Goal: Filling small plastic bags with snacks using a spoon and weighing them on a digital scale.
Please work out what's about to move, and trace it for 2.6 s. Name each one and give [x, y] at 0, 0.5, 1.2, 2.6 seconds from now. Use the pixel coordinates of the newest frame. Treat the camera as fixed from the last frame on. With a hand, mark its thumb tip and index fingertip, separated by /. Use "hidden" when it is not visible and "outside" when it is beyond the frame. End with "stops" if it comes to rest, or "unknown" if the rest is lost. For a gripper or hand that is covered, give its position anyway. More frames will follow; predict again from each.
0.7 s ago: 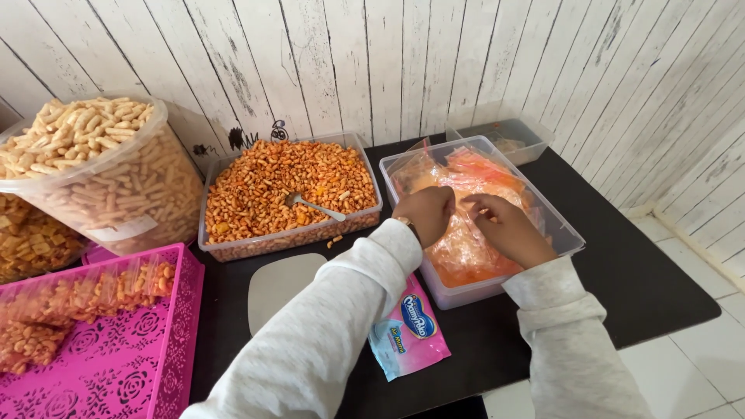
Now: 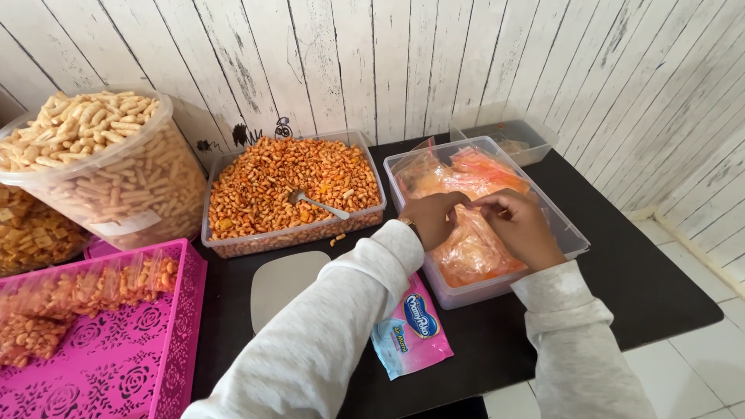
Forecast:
small clear plastic zip bag: [471, 221] [498, 203] [380, 188] [280, 211]
left hand: [456, 223]/[466, 209] [456, 246]/[457, 233] [383, 190]/[381, 186] [267, 214]/[263, 189]
right hand: [483, 212]/[472, 203] [510, 189]/[506, 181] [385, 188]/[378, 179] [303, 213]/[301, 203]

